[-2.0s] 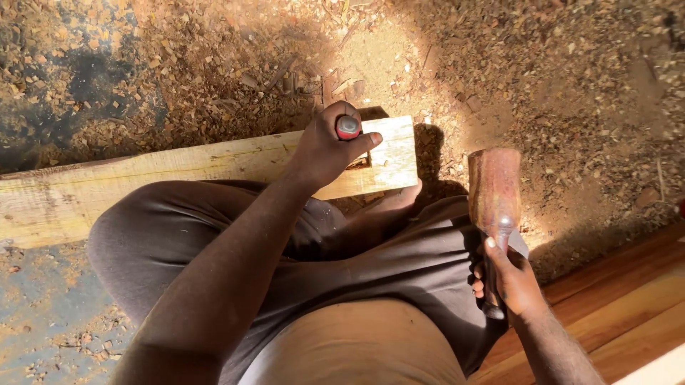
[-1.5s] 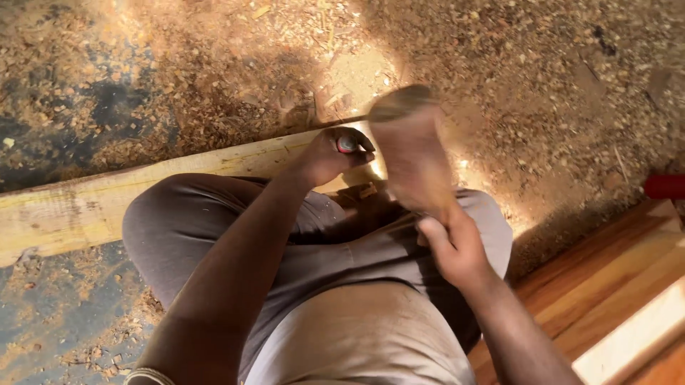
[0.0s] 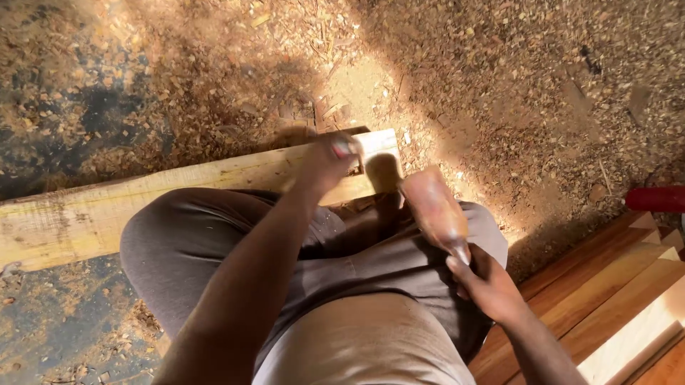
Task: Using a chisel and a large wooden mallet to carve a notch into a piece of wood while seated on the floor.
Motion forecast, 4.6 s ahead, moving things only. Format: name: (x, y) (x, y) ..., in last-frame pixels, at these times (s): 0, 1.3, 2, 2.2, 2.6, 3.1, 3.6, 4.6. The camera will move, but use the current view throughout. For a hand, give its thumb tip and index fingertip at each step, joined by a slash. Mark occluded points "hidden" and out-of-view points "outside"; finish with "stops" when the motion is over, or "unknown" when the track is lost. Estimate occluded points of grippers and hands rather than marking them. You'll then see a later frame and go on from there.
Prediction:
wooden mallet: (441, 217) (457, 223) (391, 188) (416, 177) (393, 180) (394, 183) (394, 192) (451, 241)
chisel with red and black handle: (342, 152) (352, 152) (360, 163) (362, 165) hidden hidden hidden (347, 159)
left hand: (362, 155)/(359, 149) (379, 162)/(378, 154) (382, 179)/(380, 158) (380, 181)/(381, 160) (379, 191)/(381, 171) (380, 186)/(382, 181) (378, 186)/(377, 176) (372, 166)/(363, 151)
right hand: (449, 260)/(452, 252) (455, 255)/(456, 250) (419, 232)/(425, 206) (431, 229)/(424, 224) (417, 222)/(425, 208) (413, 228)/(427, 212) (410, 233)/(432, 210) (449, 277)/(463, 267)

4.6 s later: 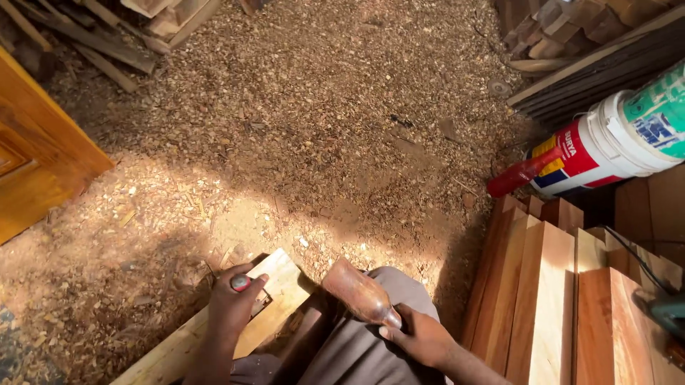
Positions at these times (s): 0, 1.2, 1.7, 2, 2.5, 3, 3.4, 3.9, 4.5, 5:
wooden mallet: (367, 299) (360, 289) (362, 290) (356, 293) (358, 290) (359, 292) (365, 281) (354, 224) (291, 278) (296, 271)
chisel with red and black handle: (243, 286) (254, 295) (213, 290) (225, 289) (234, 288) (230, 285) (235, 274) (265, 278) (269, 283) (272, 286)
left hand: (268, 279)/(255, 269) (275, 294)/(272, 278) (210, 272)/(210, 265) (241, 287)/(238, 278) (258, 281)/(253, 266) (258, 276)/(254, 265) (261, 265)/(255, 257) (289, 278)/(284, 276) (297, 290)/(294, 275) (296, 290)/(294, 278)
right hand: (381, 333)/(391, 315) (370, 323)/(384, 312) (373, 322)/(384, 309) (374, 318)/(382, 305) (369, 323)/(381, 304) (372, 321)/(383, 310) (376, 315)/(384, 299) (370, 271)/(364, 277) (320, 304)/(317, 265) (338, 293)/(337, 291)

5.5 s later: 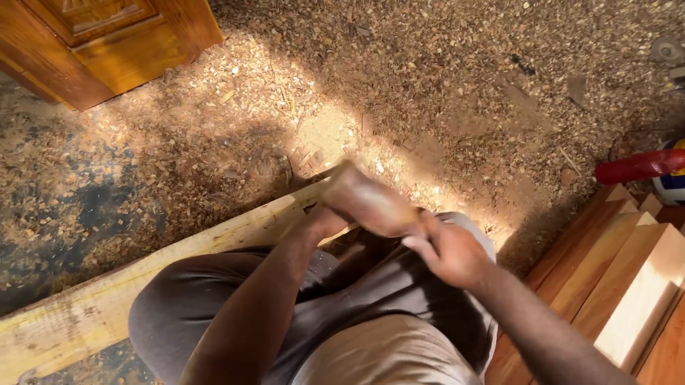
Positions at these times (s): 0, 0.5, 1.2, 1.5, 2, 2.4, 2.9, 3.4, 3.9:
wooden mallet: (378, 209) (436, 265) (435, 248) (431, 245) (427, 250) (411, 223) (376, 208) (384, 177) (387, 197)
chisel with red and black handle: (331, 201) (313, 194) (318, 200) (328, 200) (340, 212) (339, 211) (332, 211) (339, 208) (338, 200)
left hand: (363, 216)/(362, 203) (330, 186)/(332, 179) (343, 202)/(337, 194) (352, 205)/(343, 203) (361, 215)/(352, 206) (352, 219)/(354, 210) (354, 206)/(353, 191) (358, 217)/(361, 208) (359, 208)/(351, 187)
right hand: (423, 235)/(416, 215) (451, 297)/(448, 295) (452, 274)/(445, 281) (450, 272)/(443, 280) (445, 281)/(446, 283) (439, 275)/(425, 263) (409, 252)/(412, 241) (413, 219)/(409, 218) (418, 225)/(423, 223)

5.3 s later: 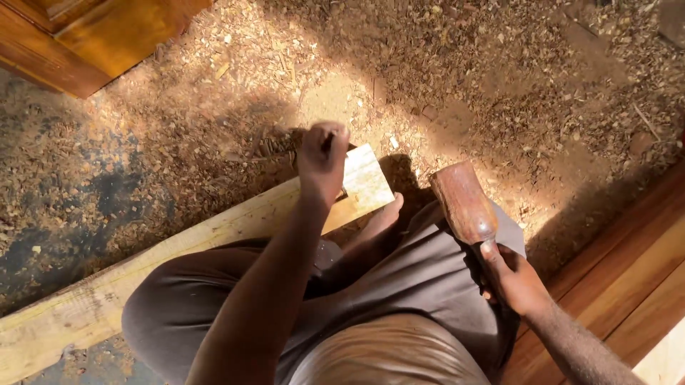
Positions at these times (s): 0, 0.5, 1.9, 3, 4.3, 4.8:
wooden mallet: (471, 216) (470, 206) (473, 204) (480, 203) (384, 207) (402, 222)
chisel with red and black handle: (326, 144) (348, 154) (307, 194) (332, 171) hidden hidden
left hand: (342, 131)/(342, 136) (370, 155)/(368, 148) (330, 190)/(329, 182) (344, 185)/(346, 175) (365, 198)/(367, 178) (369, 192)/(368, 177)
right hand: (487, 246)/(481, 251) (483, 234)/(479, 245) (487, 229)/(485, 251) (493, 230)/(491, 252) (418, 259)/(424, 232) (418, 287)/(416, 254)

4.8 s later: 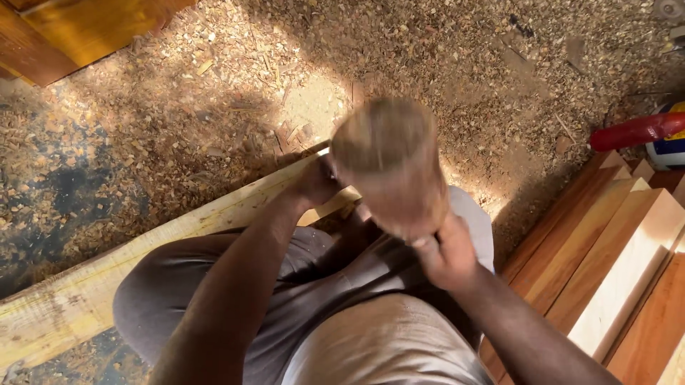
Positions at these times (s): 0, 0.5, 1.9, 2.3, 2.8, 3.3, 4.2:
wooden mallet: (398, 184) (373, 177) (428, 211) (431, 207) (361, 172) (413, 221) (397, 163)
chisel with red and black handle: hidden hidden (302, 137) (331, 160) (319, 154) (305, 146) (319, 162)
left hand: (349, 183)/(347, 170) (347, 177)/(353, 167) (319, 146)/(306, 129) (332, 173)/(342, 163) (338, 182)/(337, 151) (317, 149)/(307, 137) (338, 178)/(336, 167)
right hand: (414, 234)/(408, 214) (396, 212)/(405, 179) (447, 237)/(444, 241) (447, 235)/(446, 241) (385, 208)/(392, 192) (434, 263)/(433, 249) (410, 228)/(411, 184)

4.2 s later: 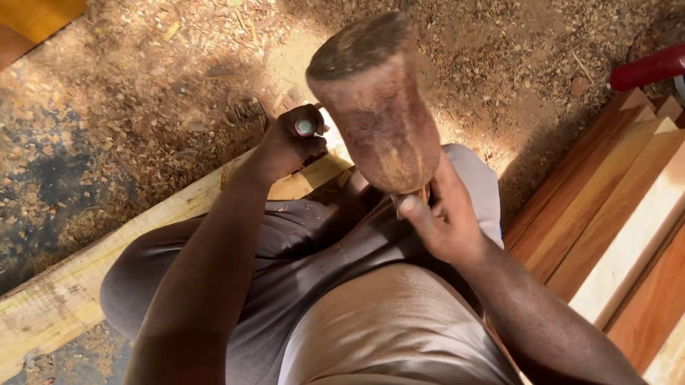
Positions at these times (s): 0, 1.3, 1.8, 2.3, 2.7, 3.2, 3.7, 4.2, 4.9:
wooden mallet: (387, 126) (417, 190) (419, 183) (366, 161) (364, 160) (344, 158) (394, 171) (382, 161) (339, 101)
chisel with red and black handle: (305, 129) (337, 185) (306, 130) (295, 137) (285, 124) (285, 122) (285, 121) (300, 135) (283, 146)
left hand: (328, 145)/(325, 133) (342, 175)/(338, 166) (322, 141)/(323, 131) (323, 144)/(331, 120) (318, 141)/(319, 118) (311, 146)/(312, 129) (297, 129)/(290, 117) (306, 140)/(318, 133) (301, 155)/(297, 139)
right hand: (405, 201)/(405, 149) (434, 212)/(429, 220) (433, 219)/(431, 213) (393, 200)/(393, 172) (401, 218)/(385, 196) (378, 193)/(381, 176) (424, 220)/(406, 204) (411, 215)/(398, 201) (368, 167)/(368, 166)

